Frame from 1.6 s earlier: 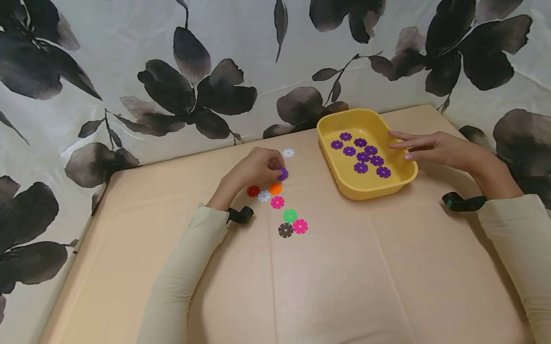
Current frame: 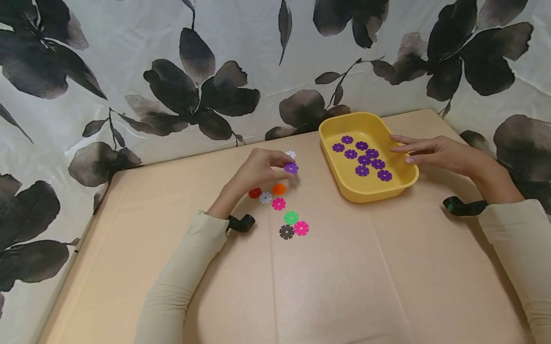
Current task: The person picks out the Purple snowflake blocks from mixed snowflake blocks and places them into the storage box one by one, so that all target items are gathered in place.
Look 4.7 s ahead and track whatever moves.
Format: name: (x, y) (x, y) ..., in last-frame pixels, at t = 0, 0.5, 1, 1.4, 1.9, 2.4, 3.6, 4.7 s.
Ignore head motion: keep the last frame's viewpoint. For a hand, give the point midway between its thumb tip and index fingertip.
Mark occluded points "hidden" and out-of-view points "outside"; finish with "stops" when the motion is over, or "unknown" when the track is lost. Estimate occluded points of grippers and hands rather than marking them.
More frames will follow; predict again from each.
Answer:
purple snowflake block: (292, 168) (295, 170) (302, 172) (307, 174) (313, 171) (320, 160) (338, 152) (351, 150)
left hand: (291, 170) (295, 172) (302, 173) (309, 175) (316, 172) (324, 162) (341, 153) (354, 151)

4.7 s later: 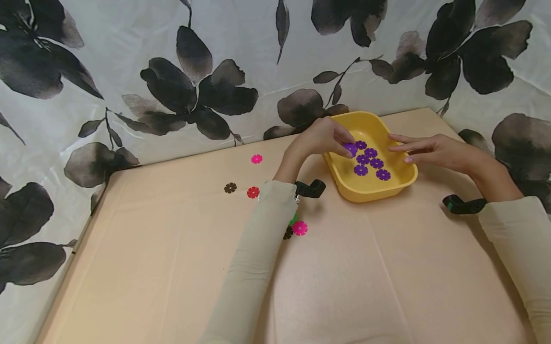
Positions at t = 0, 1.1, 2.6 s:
purple snowflake block: (350, 149) (355, 146) (347, 163)

